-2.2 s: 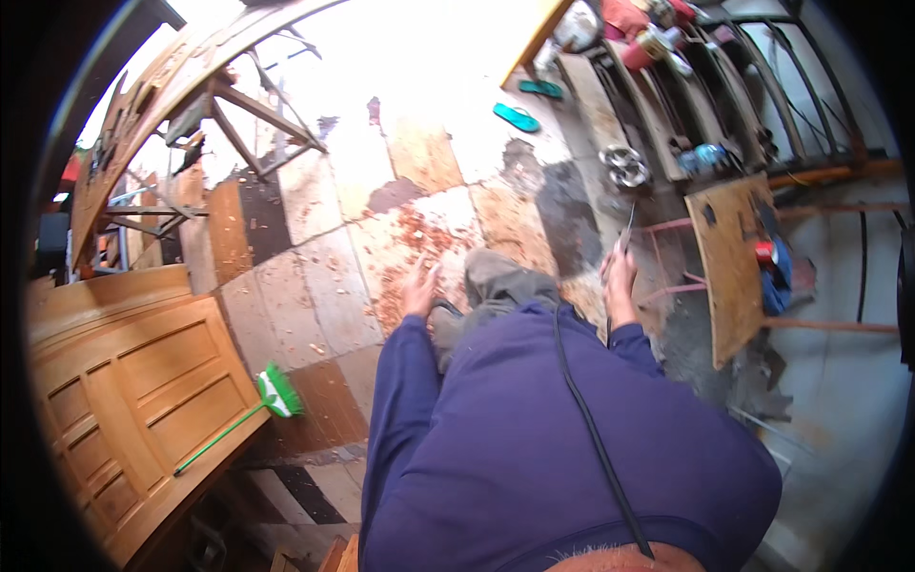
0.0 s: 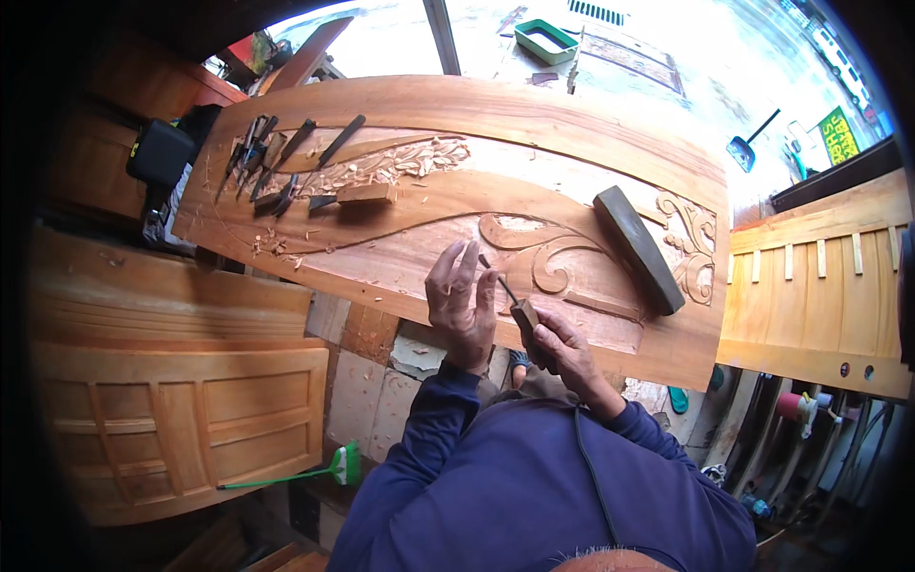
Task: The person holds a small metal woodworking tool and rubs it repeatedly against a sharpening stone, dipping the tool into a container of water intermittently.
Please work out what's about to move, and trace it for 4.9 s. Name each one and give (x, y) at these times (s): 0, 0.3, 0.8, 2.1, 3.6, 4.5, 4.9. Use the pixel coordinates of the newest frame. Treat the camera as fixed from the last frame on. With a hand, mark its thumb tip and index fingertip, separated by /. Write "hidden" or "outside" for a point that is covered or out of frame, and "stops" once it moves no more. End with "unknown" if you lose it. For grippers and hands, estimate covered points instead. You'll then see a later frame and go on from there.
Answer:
wooden-handled chisel: (523, 315) (513, 296) (411, 265) (304, 141) stops
black-handled carving chisel: (337, 144) (337, 144) (337, 144) (347, 136) (536, 421) (534, 416) (541, 415)
left hand: (489, 273)/(475, 248) (476, 250)/(462, 228) (445, 285)/(440, 240) (356, 143)/(346, 140) (539, 343)/(540, 339) (536, 349)/(544, 330) (543, 355)/(552, 335)
right hand: (536, 330)/(523, 312) (524, 312)/(516, 290) (455, 278)/(445, 261) (486, 284)/(488, 253) (550, 360)/(536, 358) (547, 362)/(533, 357) (554, 367)/(541, 360)

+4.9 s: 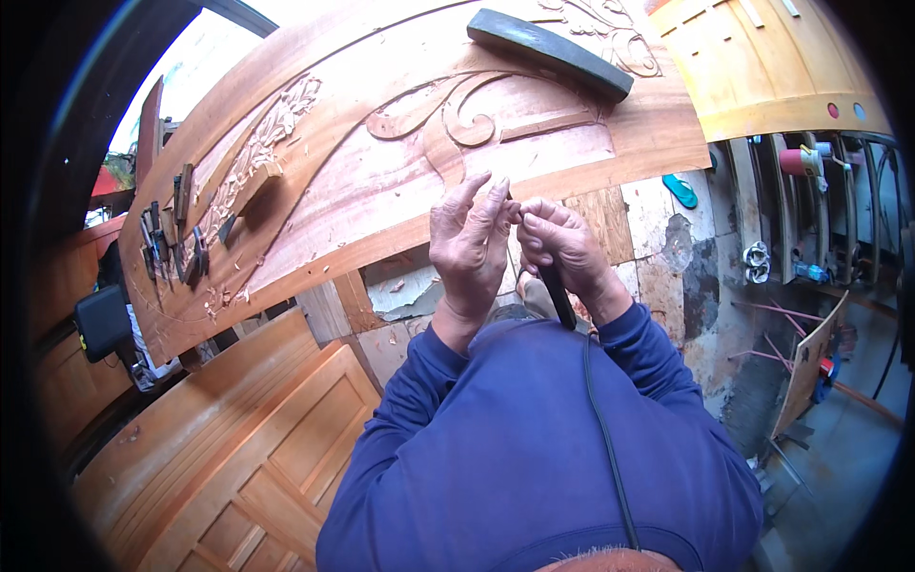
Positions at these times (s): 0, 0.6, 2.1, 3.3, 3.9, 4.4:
black-handled carving chisel: (550, 277) (609, 298) (725, 390) hidden hidden hidden
left hand: (511, 212)/(504, 183) (579, 216)/(595, 190) (586, 242)/(576, 229) (804, 345)/(806, 346) (821, 347)/(823, 341) (833, 331)/(835, 319)
right hand: (532, 217)/(513, 218) (600, 227)/(584, 219) (753, 379)/(750, 371) (738, 406)/(735, 406) (769, 410)/(765, 409) (768, 411)/(765, 410)

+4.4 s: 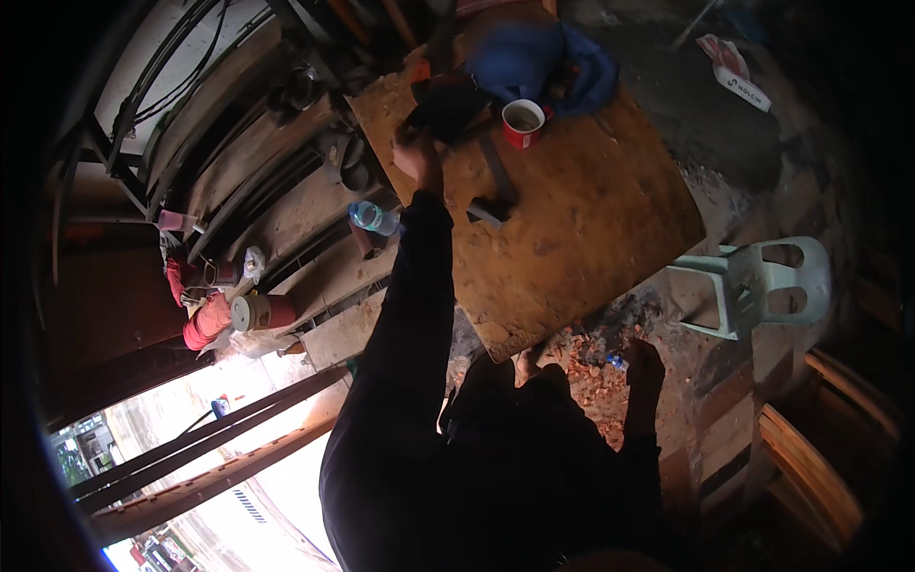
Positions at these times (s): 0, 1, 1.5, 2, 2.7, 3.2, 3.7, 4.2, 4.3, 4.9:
black-handled carving chisel: hidden hidden (650, 305) (637, 325) (664, 332) (647, 329) (642, 315) (632, 321) (631, 322) (618, 329)
sandpaper, dark with yellow backing: (448, 106) (524, 221) (593, 266) (592, 264) (616, 293) (613, 273) (601, 260) (603, 247) (598, 242) (595, 258)
left hand: (430, 125)/(406, 125) (471, 205)/(465, 186) (562, 246)/(560, 230) (554, 247)/(550, 245) (571, 257)/(564, 265) (574, 251)/(562, 226) (556, 261)/(548, 222) (569, 279)/(575, 252) (568, 273)/(569, 254) (571, 260)/(558, 234)
right hand: (632, 347)/(630, 343) (560, 219)/(561, 208) (645, 228)/(653, 201) (614, 260)/(622, 267) (660, 250)/(649, 238) (627, 262)/(623, 251) (632, 275)/(621, 260) (620, 278)/(619, 268) (620, 277)/(621, 271) (614, 273)/(617, 262)

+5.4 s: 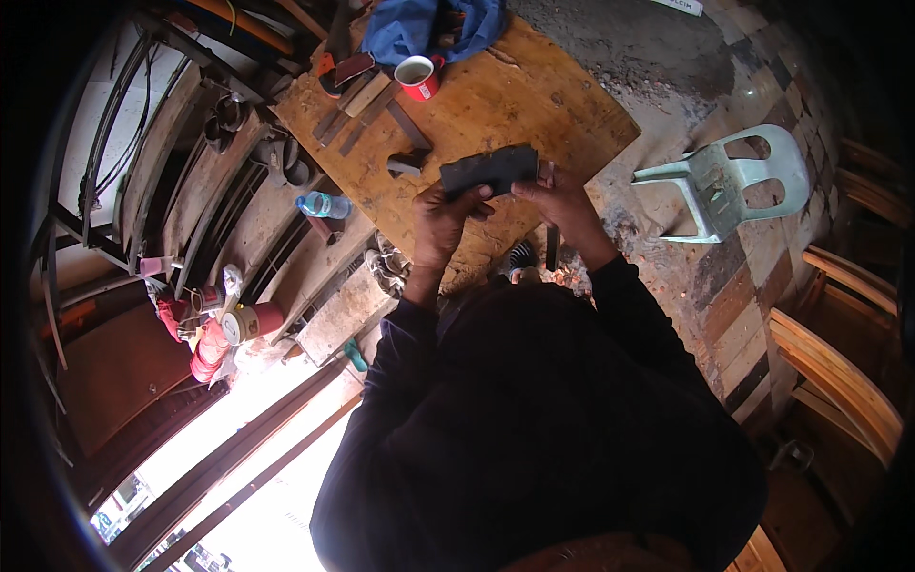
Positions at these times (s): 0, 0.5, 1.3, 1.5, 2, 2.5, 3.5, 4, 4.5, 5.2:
black-handled carving chisel: (552, 245) (534, 253) (593, 211) (534, 238) (560, 216) (559, 226) (555, 231) (553, 234) (575, 226) (580, 230)
sandpaper, dark with yellow backing: (489, 172) (487, 167) (438, 173) (474, 157) (526, 142) (488, 176) (492, 199) (486, 191) (502, 196) (515, 237)
left hand: (486, 190)/(482, 180) (480, 191)/(477, 192) (442, 198)/(449, 219) (477, 183)/(484, 199) (448, 226)/(449, 228) (473, 181)/(474, 166) (472, 173)/(460, 154) (511, 198)/(460, 143) (491, 196)/(470, 154) (494, 204)/(491, 199)
right hand: (515, 182)/(516, 179) (513, 194)/(514, 195) (618, 143)/(612, 148) (516, 166)/(518, 176) (540, 145)/(547, 160) (499, 162)/(499, 148) (497, 187)/(491, 175) (509, 162)/(501, 165) (516, 178)/(509, 172) (506, 193)/(507, 190)

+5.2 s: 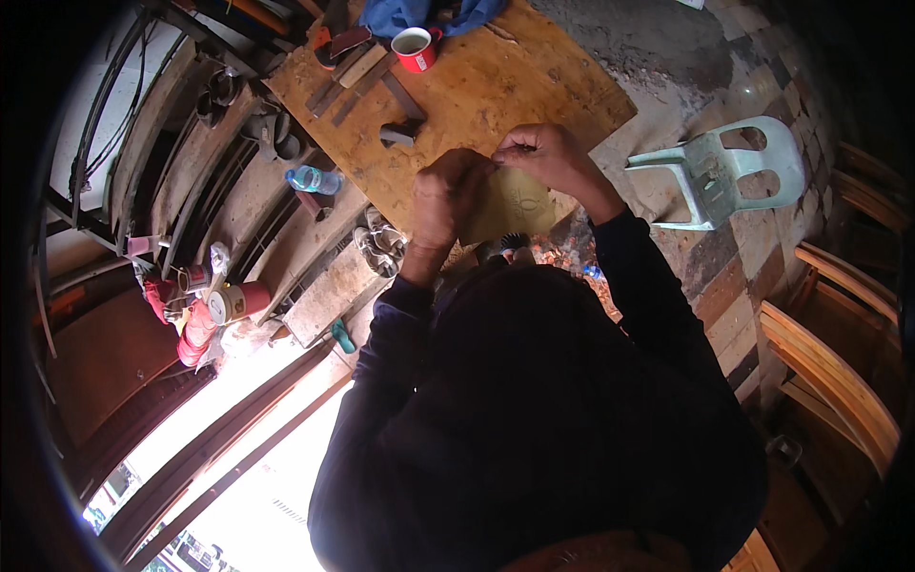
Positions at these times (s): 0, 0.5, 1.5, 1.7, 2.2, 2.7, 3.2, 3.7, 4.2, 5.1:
black-handled carving chisel: (575, 197) (579, 200) hidden hidden (558, 211) (575, 267) (584, 259) (588, 242) (551, 184) (515, 192)
sandpaper, dark with yellow backing: (508, 204) (502, 155) (496, 146) (506, 155) (546, 139) (577, 199) (599, 200) (599, 180) (527, 117) (480, 120)
torn half sheet of sandpaper: hidden hidden hidden hidden (428, 128) (464, 16) outside outside outside outside
left hand: (487, 169)/(484, 165) (474, 156)/(472, 145) (471, 146)/(466, 141) (474, 160)/(472, 156) (413, 133)/(408, 125) (443, 5)/(448, 5) outside outside (493, 128)/(507, 100) (467, 135)/(454, 114)
right hand: (499, 159)/(501, 158) (509, 140)/(509, 140) (525, 133)/(531, 149) (523, 135)/(533, 147) (552, 144)/(551, 142) (581, 201)/(583, 196) (604, 203)/(607, 202) (602, 183)/(605, 180) (539, 119)/(540, 105) (497, 126)/(500, 124)

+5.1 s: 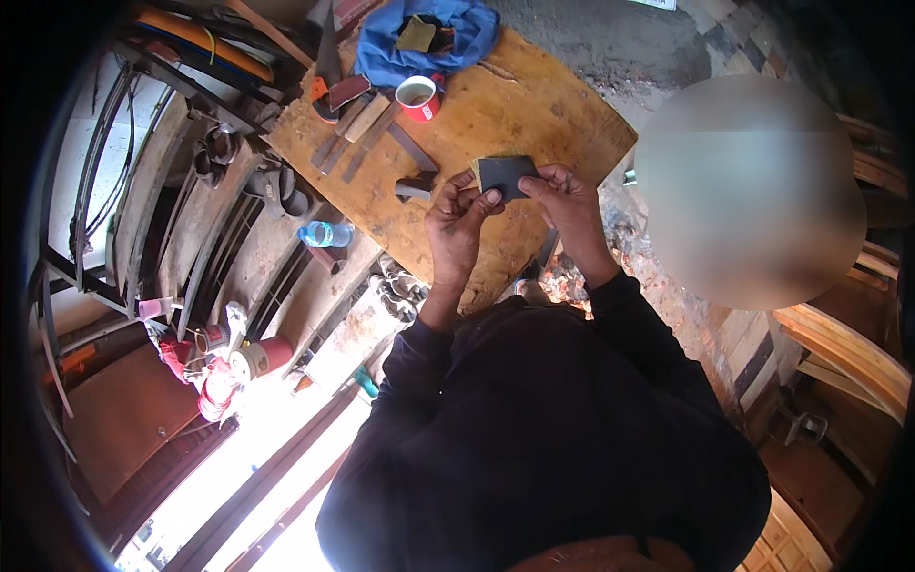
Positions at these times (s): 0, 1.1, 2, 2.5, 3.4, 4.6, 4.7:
black-handled carving chisel: (546, 247) hidden hidden hidden (573, 244) (564, 185) (541, 217)
sandpaper, dark with yellow backing: (505, 177) (497, 173) (518, 195) (531, 223) (563, 184) (519, 137) (490, 184)
left hand: (494, 194)/(477, 172) (495, 198)/(493, 211) (504, 209)/(495, 190) (510, 212)/(504, 201) (448, 179)/(443, 168) (511, 151)/(496, 141) (491, 210)/(482, 206)
right hand: (524, 185)/(524, 180) (511, 197)/(512, 200) (526, 199)/(526, 185) (525, 207)/(522, 198) (561, 175)/(556, 173) (530, 135)/(525, 126) (496, 188)/(491, 177)

